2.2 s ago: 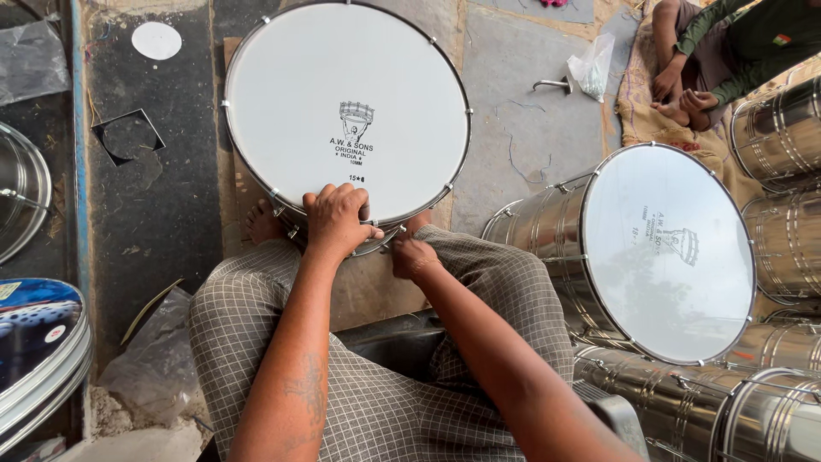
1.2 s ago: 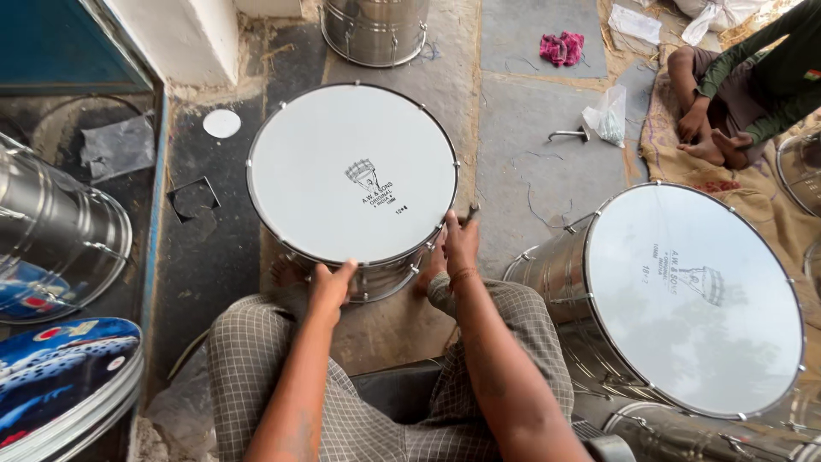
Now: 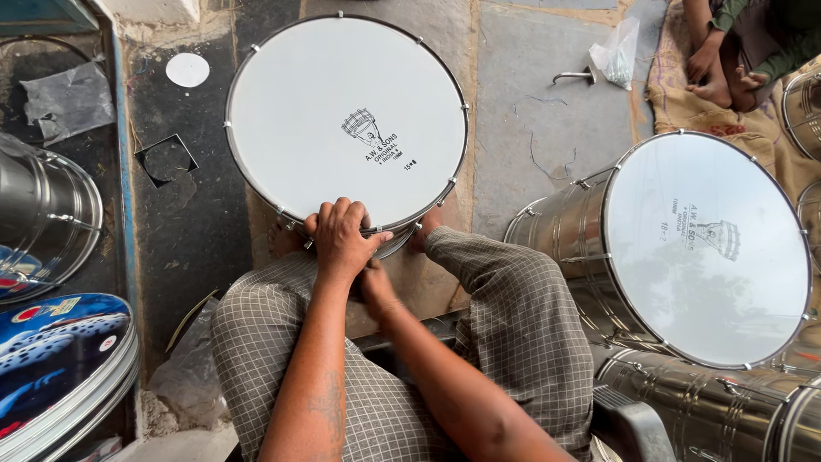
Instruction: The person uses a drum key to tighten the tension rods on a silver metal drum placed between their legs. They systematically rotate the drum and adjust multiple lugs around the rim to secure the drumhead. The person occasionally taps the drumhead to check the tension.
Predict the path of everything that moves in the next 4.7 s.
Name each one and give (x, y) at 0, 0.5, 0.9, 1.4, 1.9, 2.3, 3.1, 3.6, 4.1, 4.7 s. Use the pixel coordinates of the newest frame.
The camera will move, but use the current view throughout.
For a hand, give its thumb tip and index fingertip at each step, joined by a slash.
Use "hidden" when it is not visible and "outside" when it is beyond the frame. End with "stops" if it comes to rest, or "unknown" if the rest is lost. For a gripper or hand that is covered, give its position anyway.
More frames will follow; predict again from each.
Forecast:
small metal drum key (wrench): (377, 271) (385, 265) hidden hidden hidden (387, 262) hidden hidden hidden (401, 252)
right hand: (351, 257)/(347, 258) (383, 281)/(384, 283) (352, 255)/(345, 251) (396, 255)/(402, 256) (350, 259)/(343, 254) (380, 280)/(390, 276) (346, 256)/(342, 253) (406, 244)/(408, 238) (345, 258)/(338, 254) (399, 263)/(396, 268)

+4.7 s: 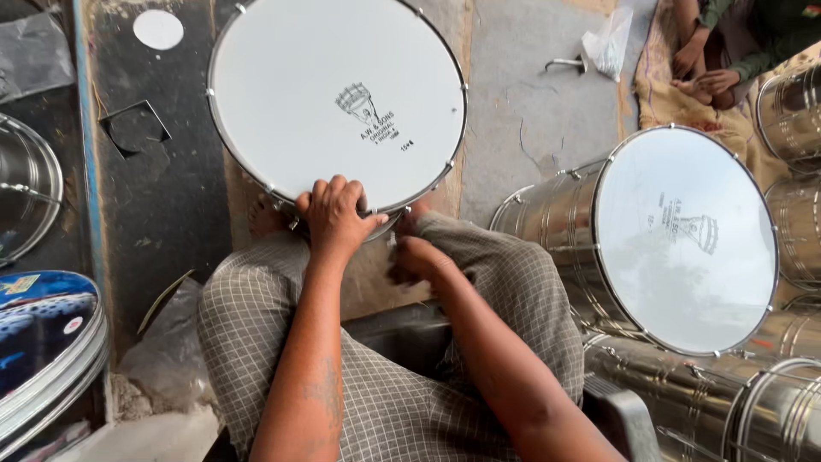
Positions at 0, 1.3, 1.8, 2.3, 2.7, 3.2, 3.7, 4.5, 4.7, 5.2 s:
small metal drum key (wrench): (393, 244) hidden (373, 257) (370, 258) (368, 259) (380, 246) (367, 266) hidden hidden hidden
right hand: (391, 256)/(388, 261) (345, 259)/(337, 257) (368, 264)/(373, 262) (347, 264)/(343, 256) (354, 266)/(357, 260) (378, 269)/(381, 272) (363, 275)/(357, 276) (330, 244)/(323, 243) (334, 233)/(329, 231) (346, 247)/(338, 248)

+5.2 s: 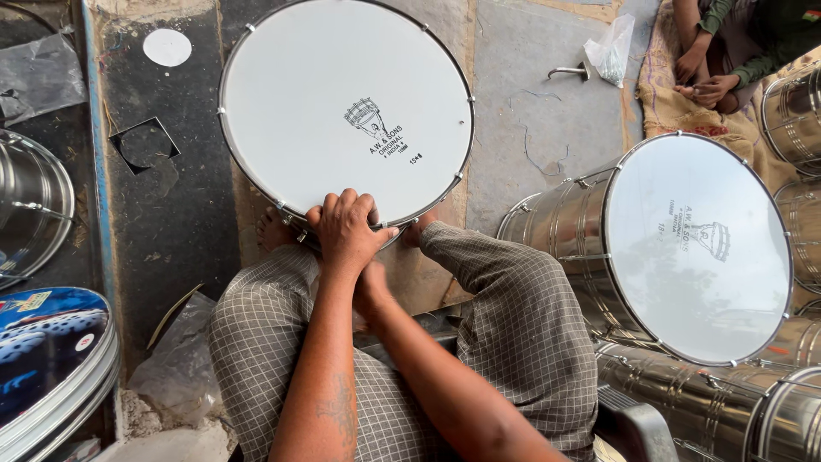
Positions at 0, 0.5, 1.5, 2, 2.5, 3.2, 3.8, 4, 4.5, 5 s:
small metal drum key (wrench): hidden hidden (383, 255) hidden hidden hidden hidden hidden hidden (374, 282)
right hand: (353, 250)/(344, 251) (401, 238)/(405, 245) (381, 275)/(390, 274) (337, 259)/(334, 253) (397, 255)/(393, 249) (352, 261)/(344, 264) (395, 251)/(392, 249) (408, 257)/(409, 245) (352, 266)/(347, 269) (362, 258)/(364, 265)

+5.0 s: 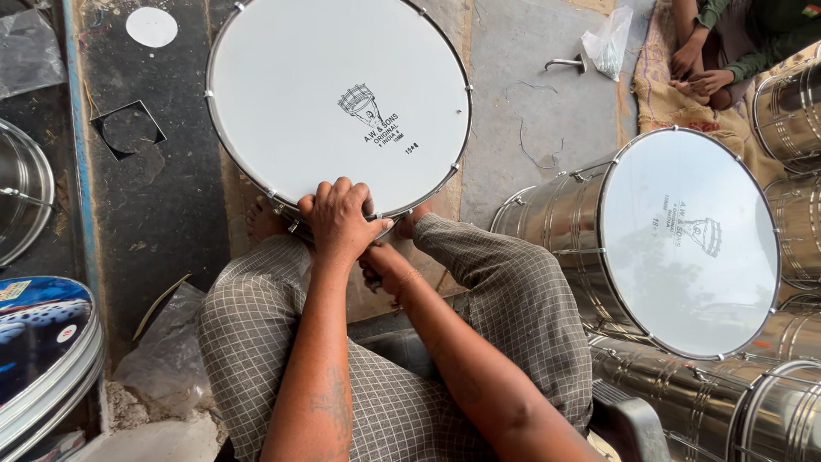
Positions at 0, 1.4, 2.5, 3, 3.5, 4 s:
small metal drum key (wrench): (368, 273) hidden (364, 253) (378, 253) (385, 245) (392, 237)
right hand: (356, 249)/(358, 256) (395, 237)/(392, 238) (355, 262)/(361, 264) (377, 272)/(370, 274) (326, 254)/(334, 243) (394, 252)/(395, 244)

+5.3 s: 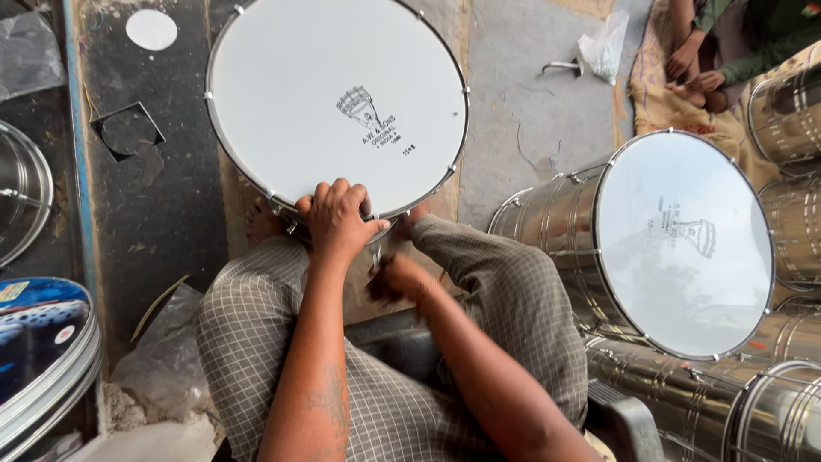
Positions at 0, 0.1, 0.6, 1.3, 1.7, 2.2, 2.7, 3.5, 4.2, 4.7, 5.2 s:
small metal drum key (wrench): (376, 261) (363, 265) hidden hidden (362, 257) (368, 258) (374, 259) hidden hidden (388, 239) hidden
right hand: (373, 279)/(373, 277) (355, 274)/(354, 275) (323, 252)/(330, 237) (381, 238)/(387, 249) (349, 262)/(343, 261) (353, 243)/(346, 246) (372, 269)/(367, 271) (384, 249)/(384, 253) (344, 237)/(332, 232) (389, 257)/(389, 261) (337, 243)/(328, 245)

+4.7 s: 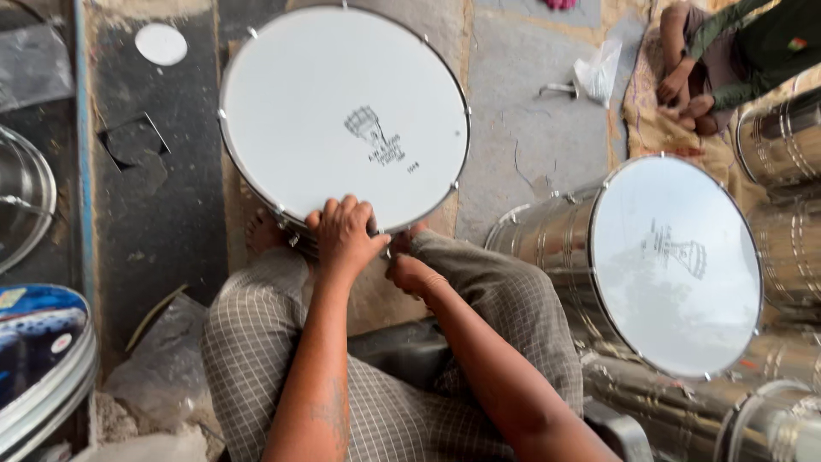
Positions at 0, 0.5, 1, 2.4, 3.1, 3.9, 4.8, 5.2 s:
silver metal drum with white drumhead: (344, 124) (343, 126) (347, 125) (345, 137) (362, 142) (379, 150) (380, 132) (377, 137)
small metal drum key (wrench): (387, 255) hidden hidden (377, 284) (443, 207) (365, 285) (392, 251) (353, 279)
left hand: (386, 241)/(368, 231) (385, 239)/(366, 229) (387, 240)/(368, 227) (396, 217)/(357, 172) (259, 189)/(252, 200) (382, 272)/(364, 199) (384, 252)/(365, 235) (384, 253)/(365, 236)
right hand: (388, 273)/(388, 277) (338, 259)/(329, 260) (382, 265)/(388, 271) (379, 286)/(384, 301) (420, 214)/(420, 216) (361, 298)/(354, 303) (373, 269)/(368, 276) (363, 263)/(356, 269)

